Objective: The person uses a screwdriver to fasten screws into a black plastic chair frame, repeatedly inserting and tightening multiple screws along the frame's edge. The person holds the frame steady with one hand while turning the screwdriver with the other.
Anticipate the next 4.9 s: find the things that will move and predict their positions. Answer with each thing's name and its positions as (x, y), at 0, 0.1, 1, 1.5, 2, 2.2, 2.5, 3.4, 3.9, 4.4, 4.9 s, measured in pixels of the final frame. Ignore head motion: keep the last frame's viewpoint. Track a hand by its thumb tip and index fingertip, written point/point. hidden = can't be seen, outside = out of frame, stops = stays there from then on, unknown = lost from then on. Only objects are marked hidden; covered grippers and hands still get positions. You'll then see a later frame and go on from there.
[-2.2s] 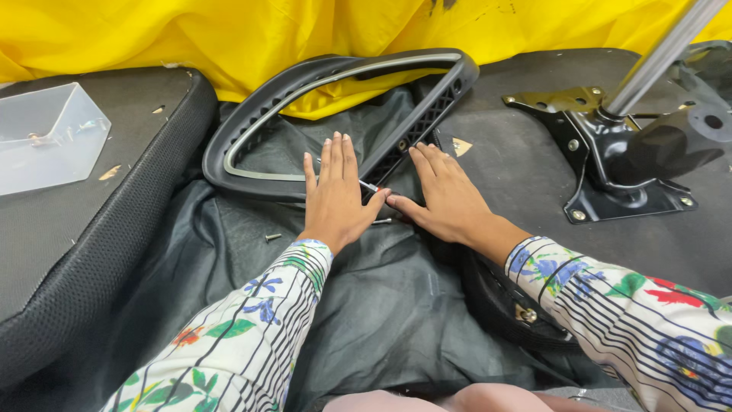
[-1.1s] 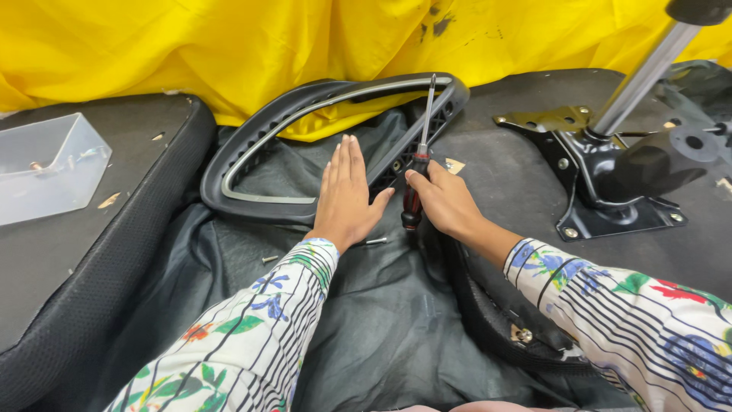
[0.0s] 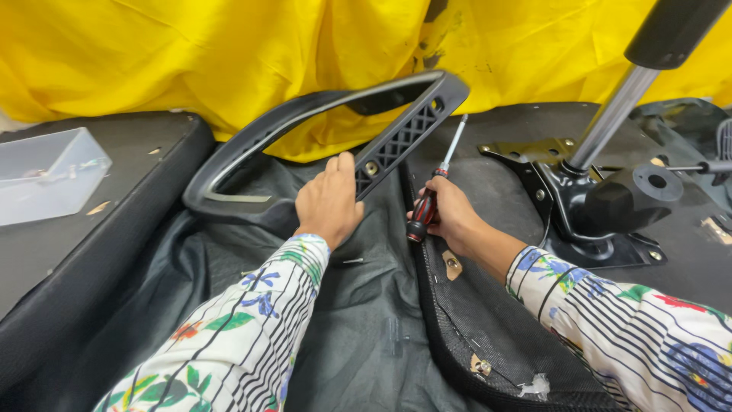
black plastic armrest frame: (324, 154) (327, 138) (346, 104) (263, 176) (294, 197) (358, 204) (419, 217) (437, 243) (442, 244) (425, 243) (392, 253)
red and black screwdriver: (436, 188) (435, 186) (420, 202) (392, 216) (434, 171) (485, 182) (525, 212) (507, 194) (503, 180) (510, 176) (466, 186)
left hand: (359, 203)/(346, 170) (363, 189)/(345, 153) (339, 154)/(294, 116) (211, 138)/(201, 147) (187, 168)/(173, 190) (259, 156)/(243, 182) (339, 143)/(314, 161) (338, 180)/(338, 192) (352, 139)/(352, 168) (323, 119)/(351, 142) (301, 170)/(315, 186)
right hand: (431, 183)/(422, 193) (430, 185)/(422, 193) (397, 208)/(396, 211) (371, 223)/(375, 226) (403, 190)/(428, 193) (457, 206)/(484, 207) (511, 242)/(524, 242) (504, 209)/(513, 203) (503, 195)/(510, 187) (524, 189)/(541, 175) (473, 192)/(486, 183)

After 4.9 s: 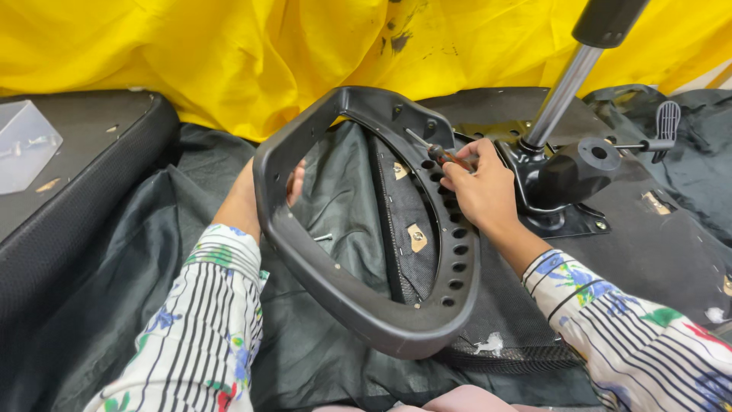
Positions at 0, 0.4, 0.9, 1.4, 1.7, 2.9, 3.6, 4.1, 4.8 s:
black plastic armrest frame: (372, 223) (368, 224) (363, 215) stops
red and black screwdriver: (443, 158) (438, 149) (398, 168) (338, 191) (316, 201) (284, 194) (281, 193) (273, 193) (267, 192)
left hand: (283, 143)/(297, 159) (267, 141)/(301, 175) (259, 154)/(295, 174) (266, 217)/(289, 222) (290, 256)/(288, 237) stops
right hand: (449, 164)/(460, 158) (446, 163)/(457, 158) (404, 177)/(421, 167) (342, 184)/(359, 170) (316, 190)/(338, 173) (274, 171)/(305, 164) (270, 168)/(300, 161) (258, 174)/(285, 136) (259, 164)/(287, 147)

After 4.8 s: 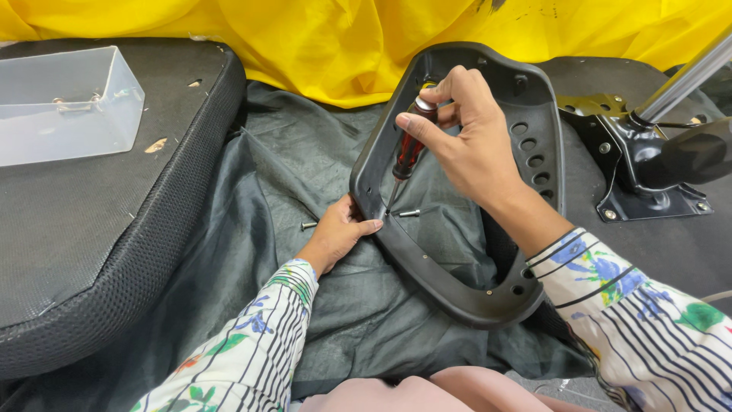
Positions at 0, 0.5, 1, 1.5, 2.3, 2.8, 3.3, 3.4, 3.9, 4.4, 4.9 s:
red and black screwdriver: (407, 154) (399, 154) (393, 156) (401, 154) (404, 154) (398, 155) (393, 160) (392, 159) (388, 163) (390, 160) (395, 159)
right hand: (406, 123)/(436, 107) (409, 120)/(399, 99) (396, 116)/(375, 106) (411, 105)/(390, 99) (415, 112)/(401, 89) (404, 115)/(395, 92) (384, 138)/(377, 106) (386, 149)/(377, 103) (383, 140)/(369, 99) (378, 129)/(387, 110) (391, 119)/(384, 102)

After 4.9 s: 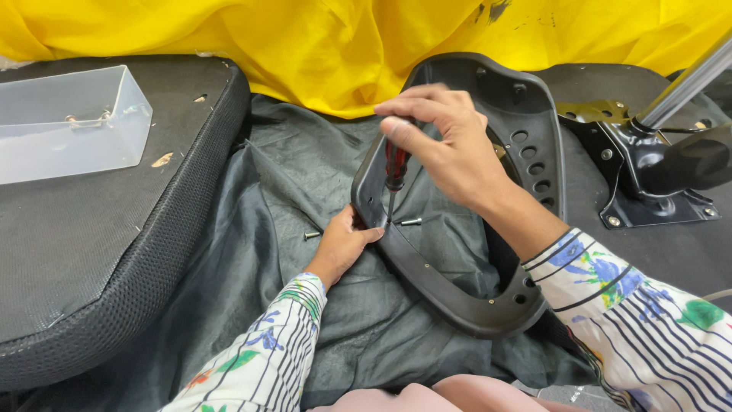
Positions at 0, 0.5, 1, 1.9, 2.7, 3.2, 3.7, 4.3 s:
left hand: (381, 231)/(377, 207) (384, 228)/(373, 207) (385, 227)/(372, 212) (385, 231)/(384, 215) (392, 242)/(370, 199) (389, 241)/(384, 210) (389, 240)/(379, 203) (377, 216)/(352, 216)
right hand: (391, 130)/(385, 113) (389, 137)/(371, 123) (381, 135)/(376, 123) (389, 137)/(383, 125) (406, 122)/(396, 110) (398, 130)/(389, 112) (394, 143)/(384, 123) (410, 131)/(404, 98)

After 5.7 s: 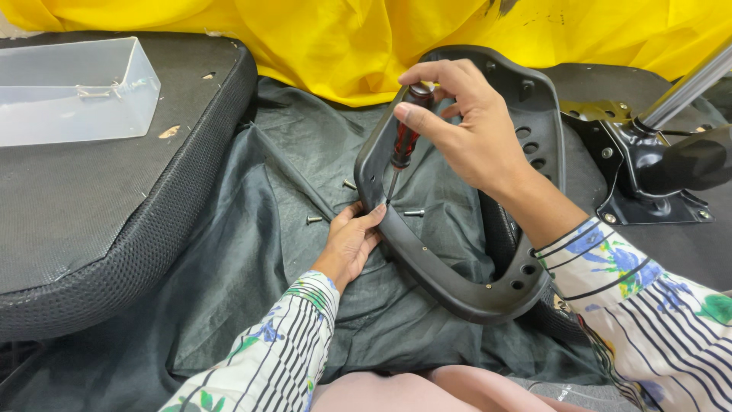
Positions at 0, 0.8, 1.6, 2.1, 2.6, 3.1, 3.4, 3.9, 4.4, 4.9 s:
black plastic armrest frame: (462, 183) (462, 184) (462, 184) (464, 182) (463, 182) (465, 182) (465, 183) (462, 183) (476, 177) (476, 177)
red and black screwdriver: (404, 144) (402, 144) (431, 177) (413, 194) stops
small silver screw: hidden hidden (387, 203) (385, 198) (385, 201) (385, 199) (386, 200) (386, 166) (342, 181) (339, 194)
left hand: (380, 206)/(377, 200) (380, 207)/(377, 200) (379, 203)/(381, 201) (377, 201)/(377, 197) (375, 202)/(376, 199) (375, 203)/(375, 199) (376, 203)/(375, 198) (375, 204)/(379, 204) (340, 180)/(349, 182) (343, 196)/(340, 188)
right hand: (408, 116)/(410, 85) (397, 121)/(401, 78) (450, 190)/(449, 165) (387, 200)/(399, 197) (389, 201)/(391, 195) (393, 199)/(388, 194) (394, 203)/(389, 194) (392, 171)/(392, 169) (344, 185)/(345, 158) (400, 174)/(404, 155)

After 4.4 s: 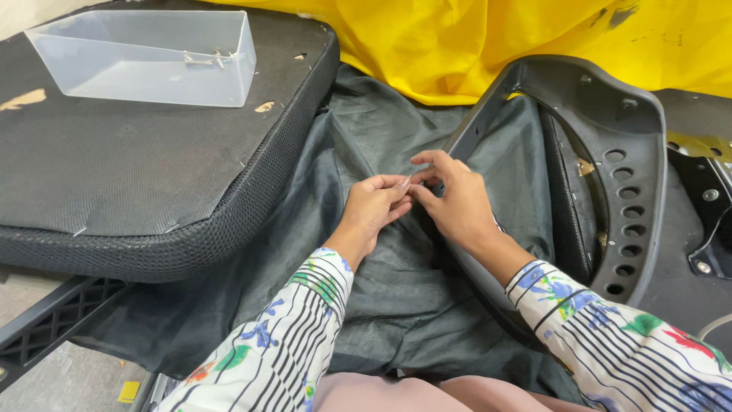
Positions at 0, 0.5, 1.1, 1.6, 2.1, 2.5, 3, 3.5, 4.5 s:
black plastic armrest frame: (549, 200) (549, 200) (549, 200) (535, 197) (528, 192) (525, 187) (521, 188) (518, 189) (515, 191)
red and black screwdriver: (482, 208) (482, 208) (485, 207) (511, 208) (548, 228) (554, 219) (585, 214) (579, 212) (557, 219)
small silver screw: (407, 182) (398, 193) (396, 195) (395, 197) hidden hidden hidden hidden hidden
left hand: (404, 180)/(412, 182) (401, 195)/(399, 187) (403, 197)/(402, 181) (443, 221)/(419, 218) (436, 189)/(421, 185) (442, 180)/(441, 178) (448, 226)/(454, 219) (442, 225)/(445, 228) (443, 230)/(449, 232)
right hand: (411, 186)/(417, 159) (466, 183)/(474, 164) (483, 212)/(487, 190) (492, 188)/(506, 176) (541, 207)/(540, 205) (542, 233)/(545, 187) (556, 196)/(576, 178) (566, 169)/(583, 160) (523, 171)/(541, 157)

